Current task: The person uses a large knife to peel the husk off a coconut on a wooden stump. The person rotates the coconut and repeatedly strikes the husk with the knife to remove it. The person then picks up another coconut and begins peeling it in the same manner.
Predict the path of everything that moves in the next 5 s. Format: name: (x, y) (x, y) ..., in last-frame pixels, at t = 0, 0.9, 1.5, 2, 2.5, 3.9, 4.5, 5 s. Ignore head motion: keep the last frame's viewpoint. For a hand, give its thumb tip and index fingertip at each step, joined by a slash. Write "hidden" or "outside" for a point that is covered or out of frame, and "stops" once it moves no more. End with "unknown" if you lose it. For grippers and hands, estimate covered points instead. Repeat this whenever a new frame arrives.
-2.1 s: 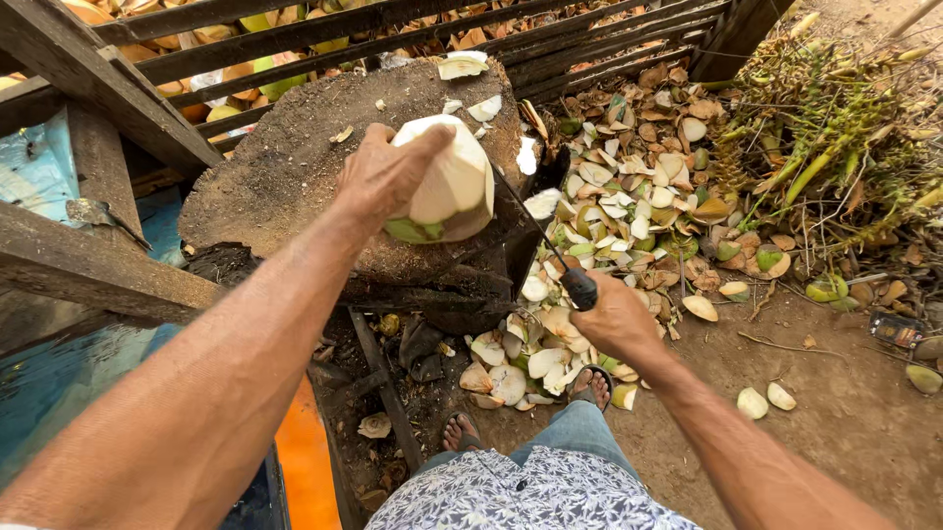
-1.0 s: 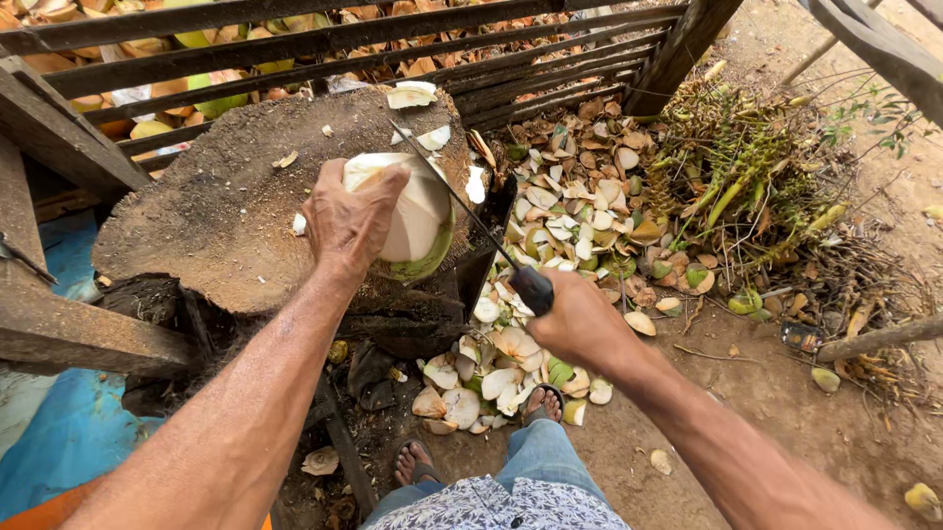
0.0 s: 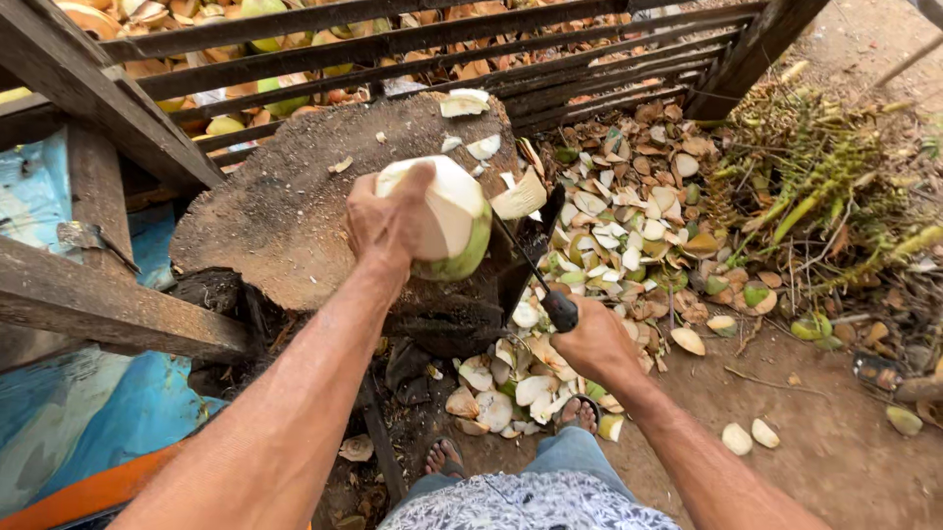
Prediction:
partly peeled coconut: (435, 218) (462, 212) (457, 207) (458, 208) (454, 219) (445, 226) (444, 220) (442, 229)
large black-handled knife: (529, 265) (520, 219) (607, 102) (537, 230) (523, 269) (535, 270) (532, 189) (568, 192)
left hand: (427, 171)/(389, 179) (456, 169)/(420, 176) (448, 163)/(394, 178) (452, 163)/(408, 176) (435, 174)/(402, 184) (435, 183)/(422, 180) (433, 184)/(412, 183) (430, 186)/(406, 183)
right hand: (554, 336)/(554, 318) (516, 308)/(521, 293) (548, 177)/(569, 166) (527, 318)/(530, 304) (521, 347)/(528, 336) (547, 356)/(548, 341) (499, 252)/(503, 263) (523, 281)/(534, 275)

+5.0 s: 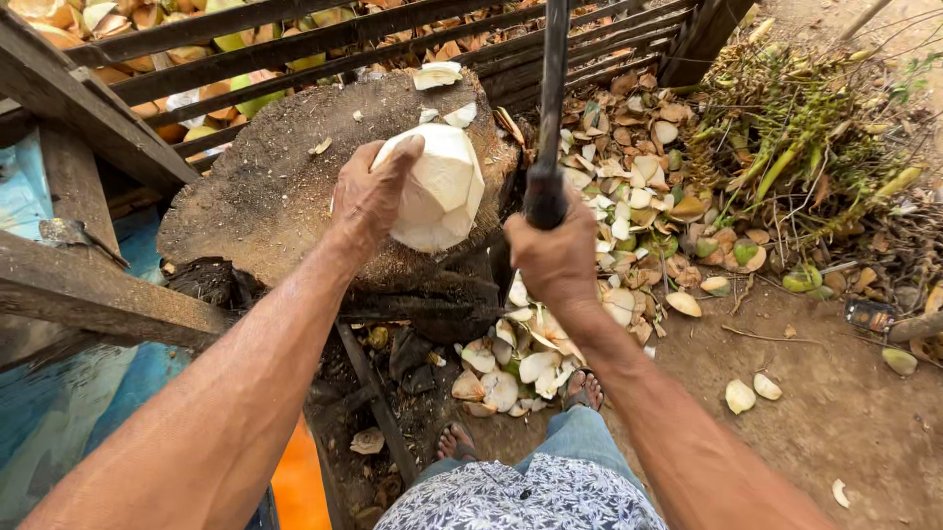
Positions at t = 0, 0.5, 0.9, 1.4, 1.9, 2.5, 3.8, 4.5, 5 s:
partly peeled coconut: (430, 187) (430, 188) (436, 186) (431, 187) (424, 187) (420, 188) (421, 203) (417, 193) (420, 191)
large black-handled knife: (550, 132) (521, 220) (562, 76) (546, 130) (513, 212) (490, 229) (493, 227) (503, 209) (486, 197)
left hand: (413, 139)/(390, 146) (424, 154)/(394, 128) (418, 133)/(396, 134) (418, 139)/(394, 137) (422, 153)/(391, 121) (413, 142)/(383, 136) (416, 158)/(380, 148) (407, 150)/(374, 147) (410, 151)/(371, 154)
right hand: (513, 227)/(524, 221) (524, 306)/(529, 299) (517, 166)/(536, 164) (518, 243)/(527, 238) (517, 302)/(521, 293) (491, 307)/(490, 297) (492, 289)/(495, 280) (513, 291)/(519, 282) (507, 279)/(507, 273)

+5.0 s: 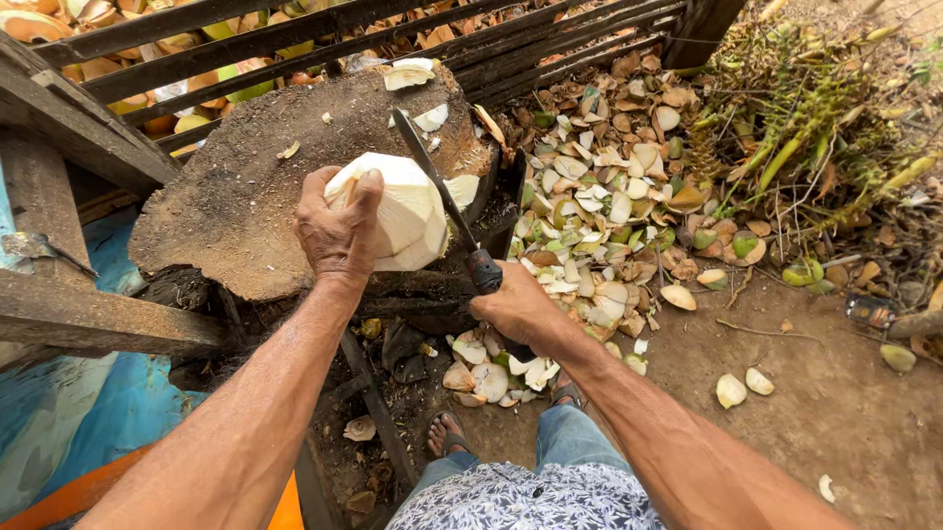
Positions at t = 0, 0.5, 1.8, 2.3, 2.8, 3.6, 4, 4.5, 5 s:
partly peeled coconut: (390, 211) (392, 214) (383, 192) (379, 196) (386, 197) (398, 180) (404, 186) (398, 188) (407, 184)
large black-handled knife: (457, 221) (463, 229) (462, 191) (462, 200) (472, 190) (481, 107) (487, 117) (515, 186) (459, 168)
left hand: (375, 173)/(340, 170) (382, 177)/(347, 172) (350, 154)/(324, 184) (361, 154)/(325, 182) (365, 156)/(332, 175) (385, 134)/(318, 182) (395, 141)/(329, 178) (383, 141)/(346, 150) (391, 135)/(357, 154)
right hand: (477, 307)/(478, 300) (510, 318)/(506, 302) (491, 276)/(488, 256) (504, 279)/(498, 266) (502, 265)/(494, 243) (495, 218)/(498, 212) (515, 242)/(505, 230) (530, 266)/(529, 254) (501, 257)/(491, 244)

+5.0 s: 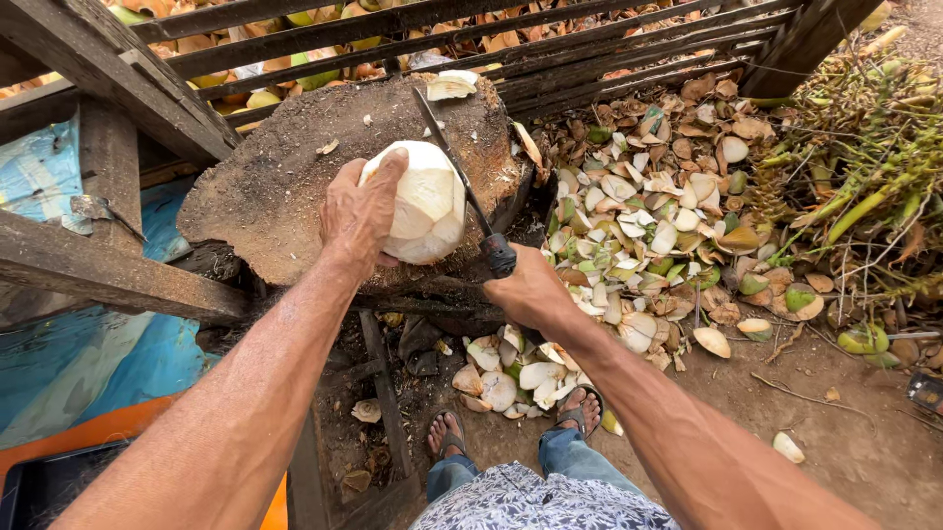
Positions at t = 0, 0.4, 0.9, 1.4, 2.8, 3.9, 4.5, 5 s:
partly peeled coconut: (414, 202) (420, 210) (333, 217) (343, 220) (334, 239) (338, 231) (336, 238) (347, 241)
large black-handled knife: (467, 194) (483, 227) (398, 230) (395, 224) (403, 225) (391, 203) (407, 224) (428, 235)
left hand: (401, 156)/(373, 165) (398, 161)/(383, 168) (291, 162)/(274, 191) (295, 172)/(279, 202) (280, 206)/(283, 201) (298, 203)/(291, 200) (307, 216)/(283, 201) (322, 224)/(302, 192)
right hand: (494, 291)/(488, 274) (494, 302)/(499, 294) (452, 322)/(458, 296) (452, 310)/(445, 290) (452, 311)/(440, 293) (450, 295)/(444, 285) (453, 309)/(447, 288) (459, 321)/(456, 308)

